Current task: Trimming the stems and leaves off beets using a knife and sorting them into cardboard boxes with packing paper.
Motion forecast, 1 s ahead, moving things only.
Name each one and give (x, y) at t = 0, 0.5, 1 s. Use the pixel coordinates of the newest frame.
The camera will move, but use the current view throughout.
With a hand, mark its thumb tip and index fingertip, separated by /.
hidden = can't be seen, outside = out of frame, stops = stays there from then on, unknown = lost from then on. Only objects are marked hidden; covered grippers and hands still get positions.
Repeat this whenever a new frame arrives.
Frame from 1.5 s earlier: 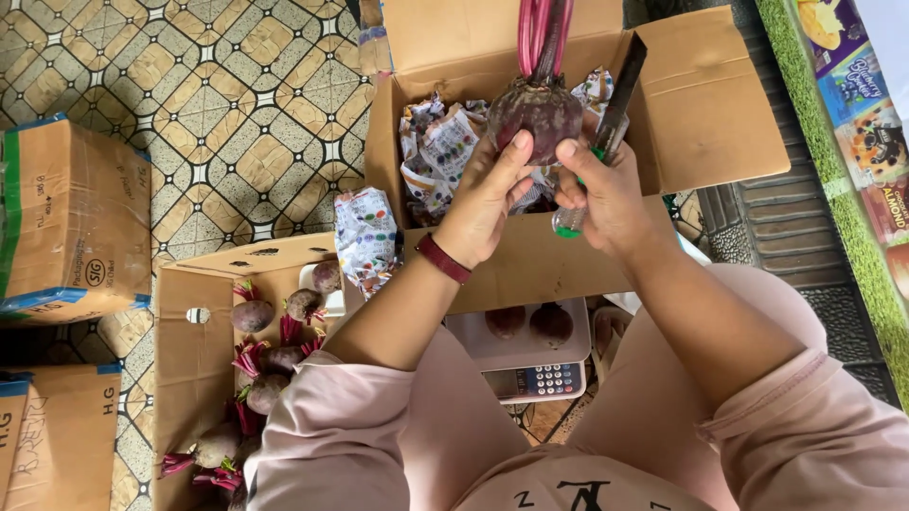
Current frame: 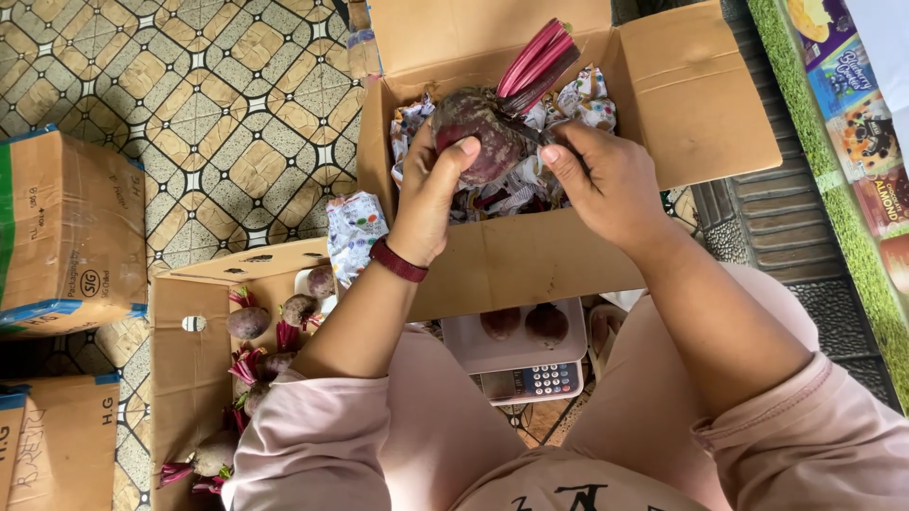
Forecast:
left hand: (478, 140)/(465, 106) (509, 159)/(447, 105) (504, 156)/(454, 121)

